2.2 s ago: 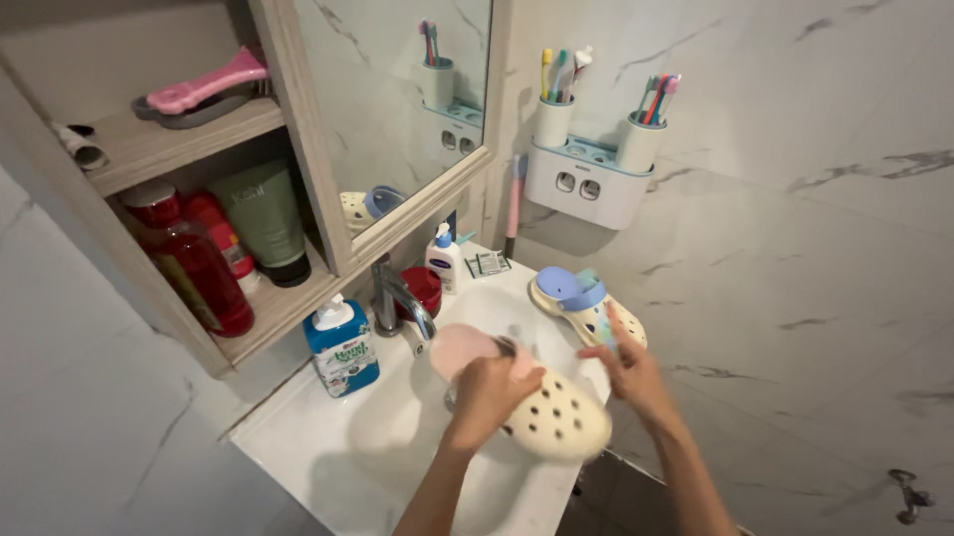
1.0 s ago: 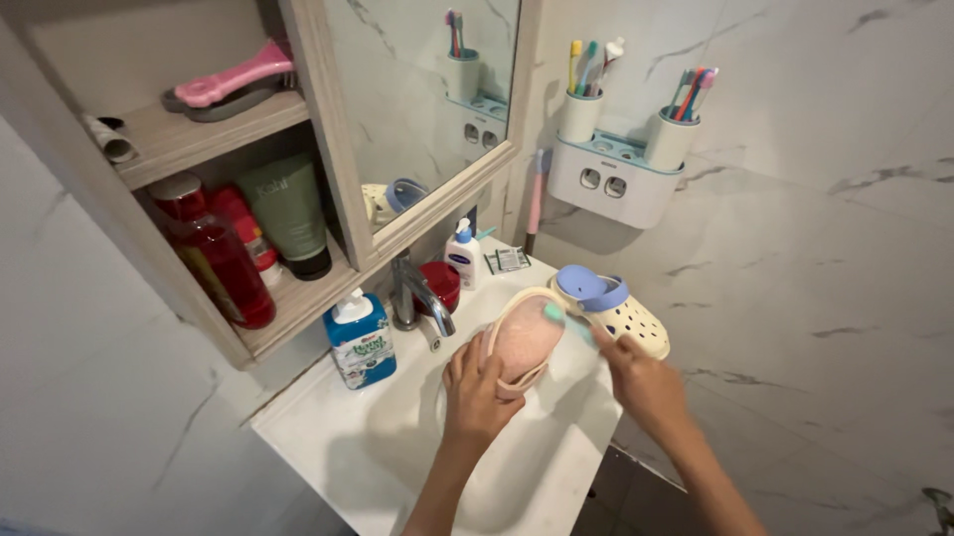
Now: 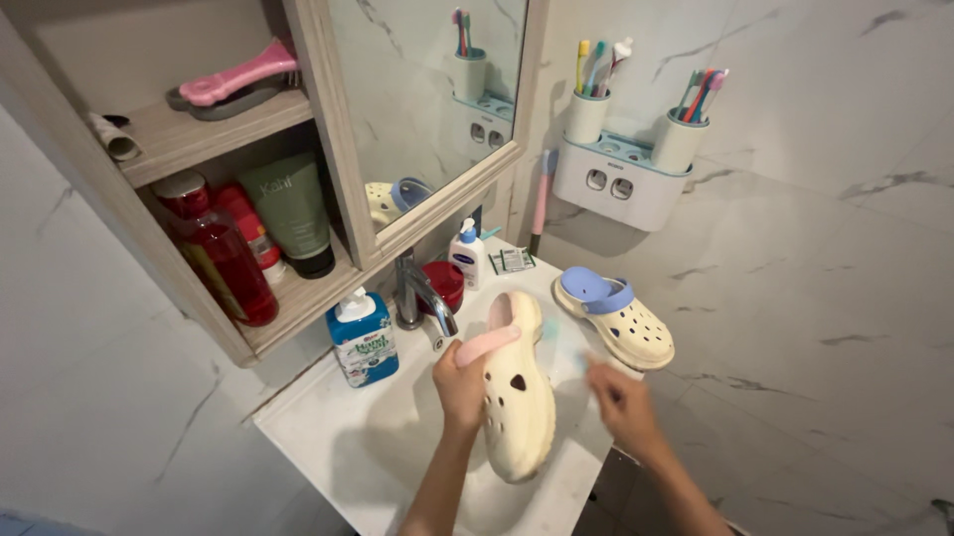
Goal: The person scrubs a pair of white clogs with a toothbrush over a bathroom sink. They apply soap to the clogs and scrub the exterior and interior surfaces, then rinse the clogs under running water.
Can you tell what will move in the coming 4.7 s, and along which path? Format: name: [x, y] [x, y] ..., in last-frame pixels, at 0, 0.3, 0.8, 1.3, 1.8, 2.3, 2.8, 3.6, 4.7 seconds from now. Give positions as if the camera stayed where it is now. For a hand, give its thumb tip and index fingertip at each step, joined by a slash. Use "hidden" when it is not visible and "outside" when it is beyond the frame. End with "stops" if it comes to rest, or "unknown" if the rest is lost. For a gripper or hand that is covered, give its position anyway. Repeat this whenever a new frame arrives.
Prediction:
cream clog with pink strap: [516, 387] [509, 391] [509, 387] [508, 393] [503, 403] [510, 405] [504, 404] [509, 381] [519, 382]
blue toothbrush with mint green head: [575, 353] [558, 379] [555, 363] [577, 347] [589, 337] [575, 360] [593, 354] [564, 378] [553, 387]
left hand: [482, 353]/[483, 351] [489, 343]/[486, 349] [496, 342]/[491, 348] [496, 345]/[485, 354] [489, 353]/[485, 361] [502, 360]/[498, 363] [504, 357]/[499, 361] [485, 331]/[480, 341] [500, 333]/[492, 346]
right hand: [590, 378]/[585, 378] [579, 403]/[575, 398] [581, 391]/[574, 371] [599, 380]/[595, 375] [615, 377]/[612, 354] [595, 377]/[593, 362] [612, 371]/[612, 364] [588, 394]/[580, 382] [578, 409]/[571, 385]

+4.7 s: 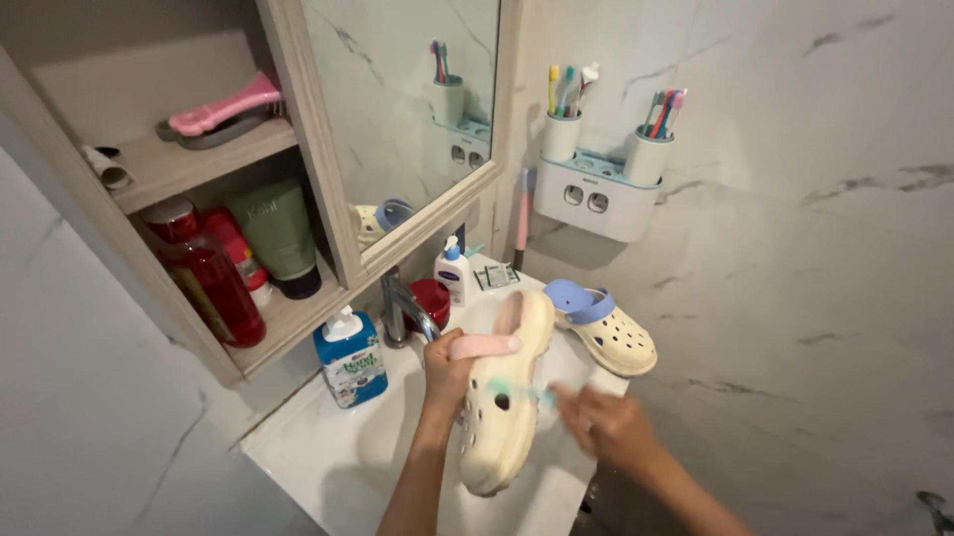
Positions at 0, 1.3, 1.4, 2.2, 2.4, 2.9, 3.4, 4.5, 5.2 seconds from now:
cream clog with pink strap: [504, 392] [496, 397] [492, 410] [525, 404] [526, 390] [520, 402] [507, 392] [510, 432] [505, 439]
blue toothbrush with mint green head: [537, 395] [548, 428] [533, 456] [586, 325] [562, 334] [553, 328] [541, 349] [555, 404] [574, 381]
left hand: [484, 344]/[476, 357] [478, 346]/[474, 360] [471, 356]/[468, 369] [523, 404]/[512, 402] [552, 435]/[546, 427] [515, 374]/[495, 327] [494, 369]/[476, 325] [490, 404]/[467, 364] [486, 416]/[473, 371]
right hand: [562, 415]/[554, 391] [578, 439]/[573, 433] [575, 454]/[564, 439] [583, 363]/[594, 336] [540, 364]/[561, 321] [537, 373]/[550, 328] [567, 374]/[559, 353] [563, 411]/[554, 391] [580, 407]/[572, 389]

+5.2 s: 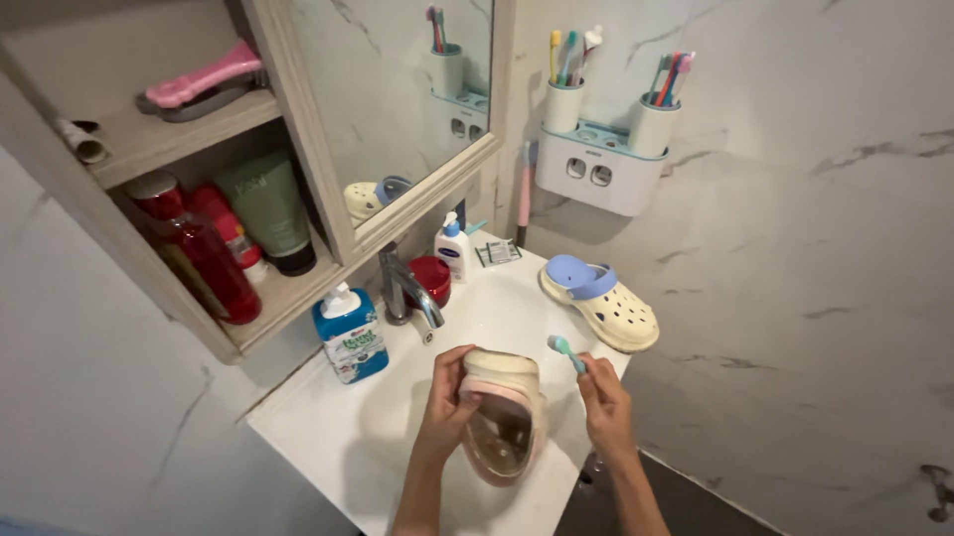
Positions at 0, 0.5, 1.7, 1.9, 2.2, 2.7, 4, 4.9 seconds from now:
cream clog with pink strap: [502, 415] [501, 421] [485, 390] [492, 385] [491, 386] [493, 384] [498, 374] [507, 378]
blue toothbrush with mint green head: [572, 357] [546, 382] [595, 351] [557, 364] [554, 362] [523, 380] [554, 341] [546, 352]
left hand: [483, 392]/[470, 349] [475, 395]/[467, 349] [508, 390]/[491, 342] [515, 386]/[495, 348] [513, 386]/[491, 351] [512, 383]/[490, 353] [515, 376]/[486, 348] [510, 383]/[480, 348]
right hand: [578, 383]/[571, 365] [554, 391]/[548, 375] [620, 374]/[614, 350] [586, 397]/[582, 373] [577, 405]/[573, 378] [552, 399]/[551, 376] [567, 372]/[569, 355] [563, 372]/[565, 358]

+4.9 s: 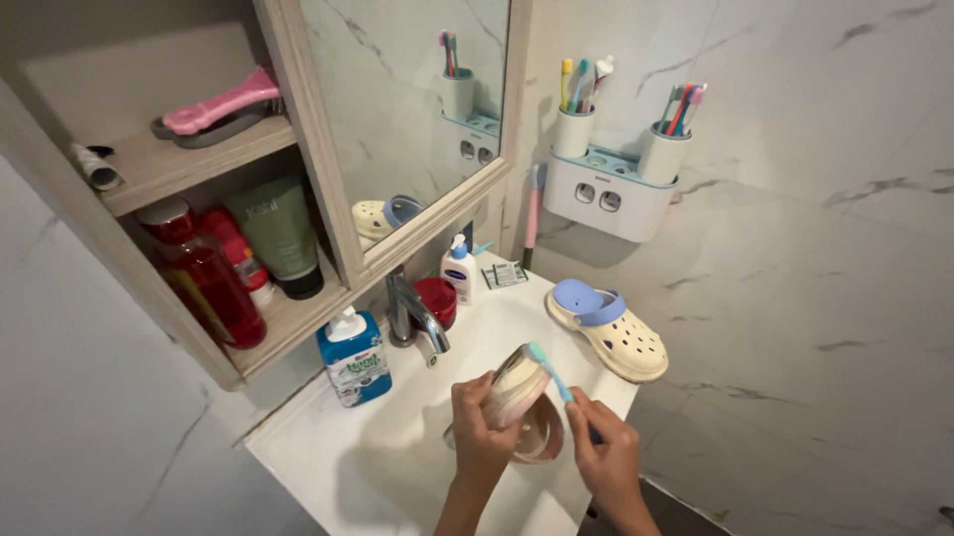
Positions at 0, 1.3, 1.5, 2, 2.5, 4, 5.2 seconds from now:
cream clog with pink strap: [516, 405] [480, 391] [476, 392] [472, 377] [490, 381] [502, 327] [505, 378]
blue toothbrush with mint green head: [556, 378] [530, 390] [537, 402] [523, 372] [519, 436] [569, 357] [555, 318]
left hand: [519, 409]/[489, 373] [440, 360]/[433, 327] [434, 364]/[422, 330] [426, 356]/[417, 332] [410, 347]/[409, 339] [458, 388]/[470, 379] [474, 351]/[425, 318]
right hand: [573, 400]/[575, 385] [553, 420]/[548, 397] [560, 430]/[555, 400] [551, 418]/[548, 394] [552, 452]/[544, 431] [576, 401]/[577, 376] [589, 362]/[583, 327]

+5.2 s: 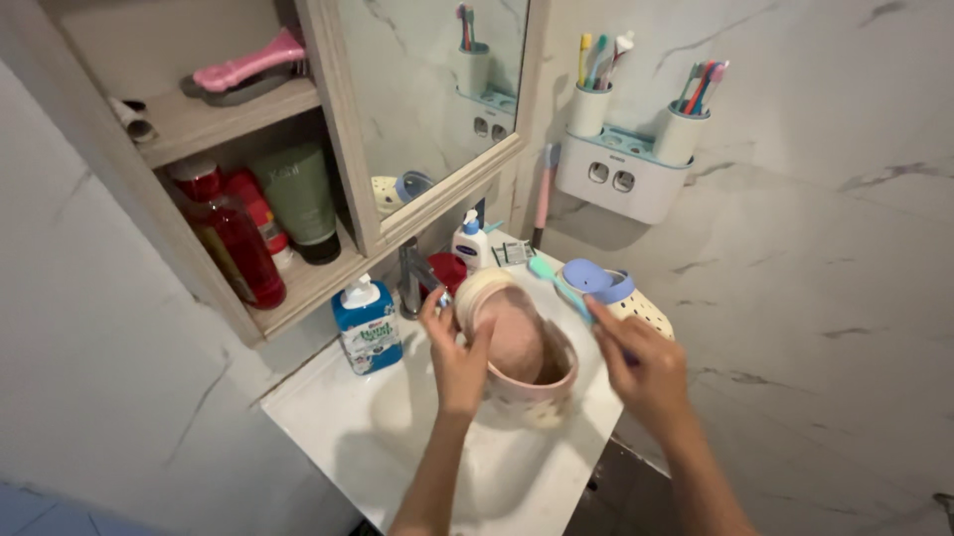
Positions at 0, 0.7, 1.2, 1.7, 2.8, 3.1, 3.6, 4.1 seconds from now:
cream clog with pink strap: [517, 350] [511, 386] [501, 391] [499, 386] [492, 385] [498, 398] [489, 353] [483, 349]
blue toothbrush with mint green head: [568, 292] [531, 328] [548, 309] [552, 333] [544, 343] [558, 300] [555, 399] [540, 387]
left hand: [488, 322]/[441, 291] [493, 317]/[490, 277] [499, 319]/[505, 285] [495, 313]/[506, 278] [479, 305]/[489, 278] [494, 326]/[514, 290] [463, 277]/[481, 254] [474, 276]/[498, 253]
right hand: [600, 335]/[595, 300] [571, 347]/[552, 323] [579, 335]/[564, 310] [593, 352]/[573, 327] [564, 360]/[575, 369] [582, 337]/[578, 309] [584, 426]/[570, 402] [575, 400]/[557, 376]

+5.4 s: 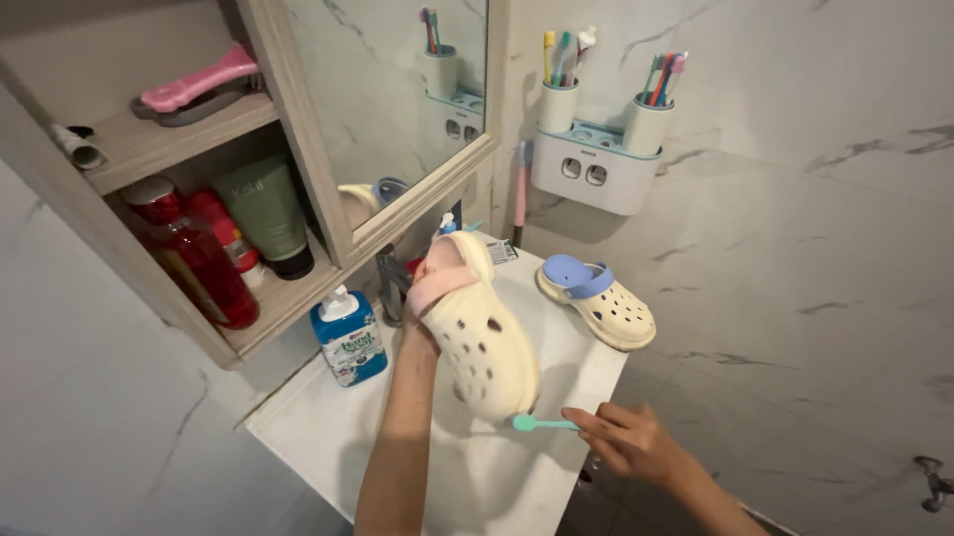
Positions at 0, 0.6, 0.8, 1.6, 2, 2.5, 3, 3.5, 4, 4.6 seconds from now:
cream clog with pink strap: [474, 328] [525, 298] [503, 274] [517, 288] [522, 288] [518, 300] [506, 337] [496, 330] [496, 327] [508, 339]
blue toothbrush with mint green head: [553, 424] [616, 277] [530, 343] [584, 300] [558, 336] [566, 337] [581, 338] [578, 316] [556, 365] [601, 317]
left hand: [433, 267]/[446, 252] [455, 336]/[477, 328] [454, 339]/[478, 329] [465, 345]/[491, 335] [467, 349]/[497, 342] [474, 362]/[501, 348] [456, 399]/[475, 379] [447, 400]/[470, 385] [454, 398]/[482, 377] [453, 405]/[483, 391]
right hand: [588, 431]/[570, 407] [615, 317]/[624, 295] [562, 360]/[559, 344] [596, 339]/[596, 318] [594, 362]/[584, 333] [600, 346]/[587, 328] [612, 351]/[602, 333] [608, 346]/[598, 320] [605, 376]/[587, 351] [638, 348]/[628, 319]

